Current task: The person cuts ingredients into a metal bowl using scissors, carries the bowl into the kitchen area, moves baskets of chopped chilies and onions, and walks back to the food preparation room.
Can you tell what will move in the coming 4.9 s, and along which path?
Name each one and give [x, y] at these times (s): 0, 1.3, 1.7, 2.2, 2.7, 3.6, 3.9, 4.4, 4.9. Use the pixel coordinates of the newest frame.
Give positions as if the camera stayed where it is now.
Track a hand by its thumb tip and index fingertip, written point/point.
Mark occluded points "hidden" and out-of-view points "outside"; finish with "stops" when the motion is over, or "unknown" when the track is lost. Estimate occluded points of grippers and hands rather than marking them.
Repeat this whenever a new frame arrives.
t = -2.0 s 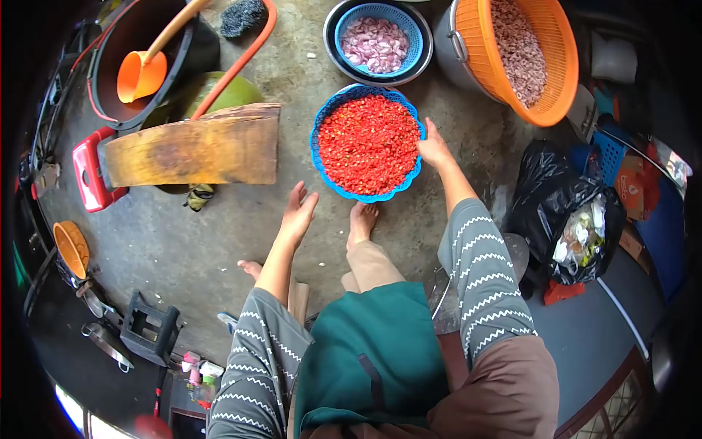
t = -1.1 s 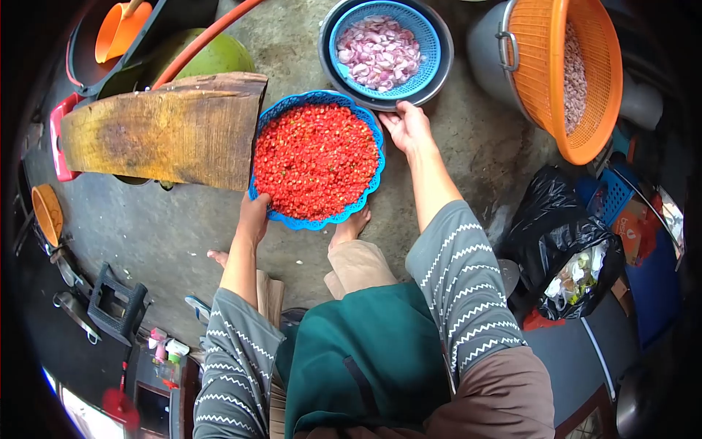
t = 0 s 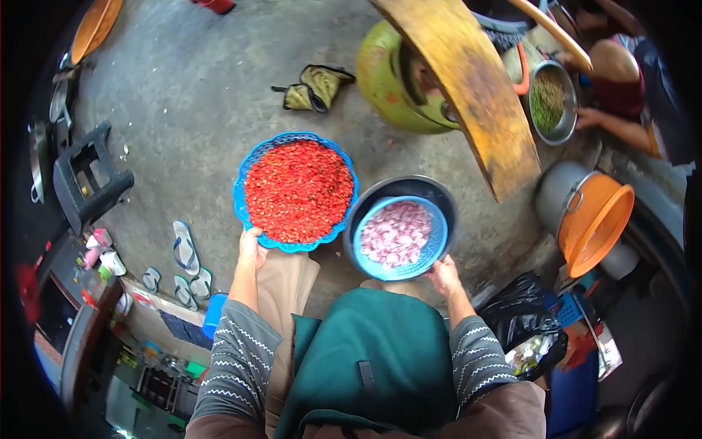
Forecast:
blue basket of chopped red chilies: [296, 191] [215, 122] [222, 131] [222, 131] [222, 131] [222, 131] [222, 131] hidden hidden
metal bowl with blue basket of sliced onions: [400, 230] [283, 34] [283, 34] [283, 34] [283, 34] [283, 34] hidden hidden hidden
left hand: [259, 229]/[259, 214] [217, 179]/[215, 168] [255, 323]/[252, 307] [261, 397]/[271, 376] [245, 411]/[256, 402] unknown
right hand: [428, 258]/[427, 249] [316, 81]/[322, 83] [346, 342]/[346, 318] [298, 438]/[288, 402] [162, 355]/[162, 314] [75, 326]/[73, 303] [70, 242]/[75, 222] [79, 301]/[79, 290] [122, 357]/[122, 349]

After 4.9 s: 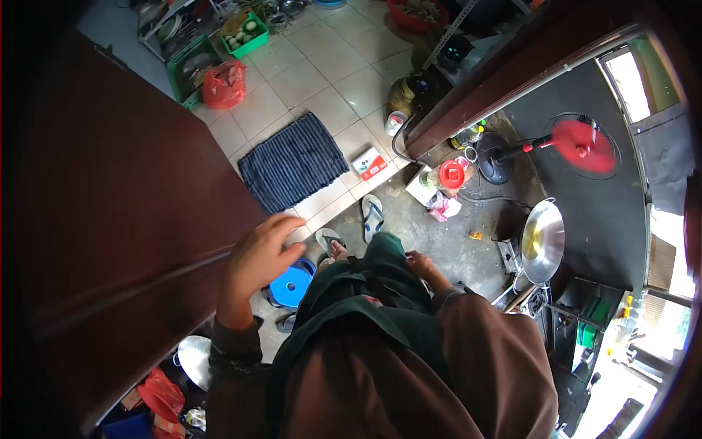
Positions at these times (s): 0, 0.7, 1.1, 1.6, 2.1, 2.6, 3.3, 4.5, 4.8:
left hand: [298, 244]/[301, 221] [259, 130]/[257, 126] [248, 110]/[240, 115] [222, 47]/[219, 51] [230, 63]/[230, 70] [246, 21]/[245, 27] [241, 11]/[242, 15] [243, 18]/[245, 23] [245, 10]/[245, 16]
right hand: [406, 259]/[407, 252] [390, 145]/[391, 143] [367, 84]/[369, 84] [313, 46]/[324, 55] [346, 29]/[351, 34] outside/[349, 1] outside stops

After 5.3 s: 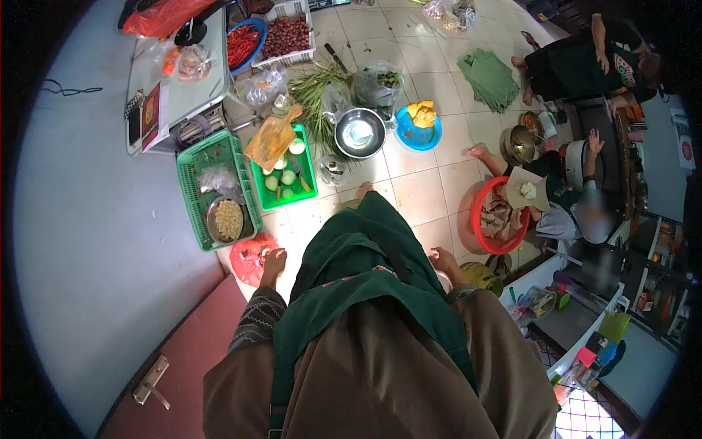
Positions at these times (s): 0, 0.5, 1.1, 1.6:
left hand: [283, 254]/[283, 251] [304, 235]/[303, 235] [379, 186]/[375, 188] [380, 196]/[378, 198]
right hand: [427, 255]/[431, 248] [421, 183]/[423, 174] [397, 134]/[398, 126] [377, 134]/[384, 134]

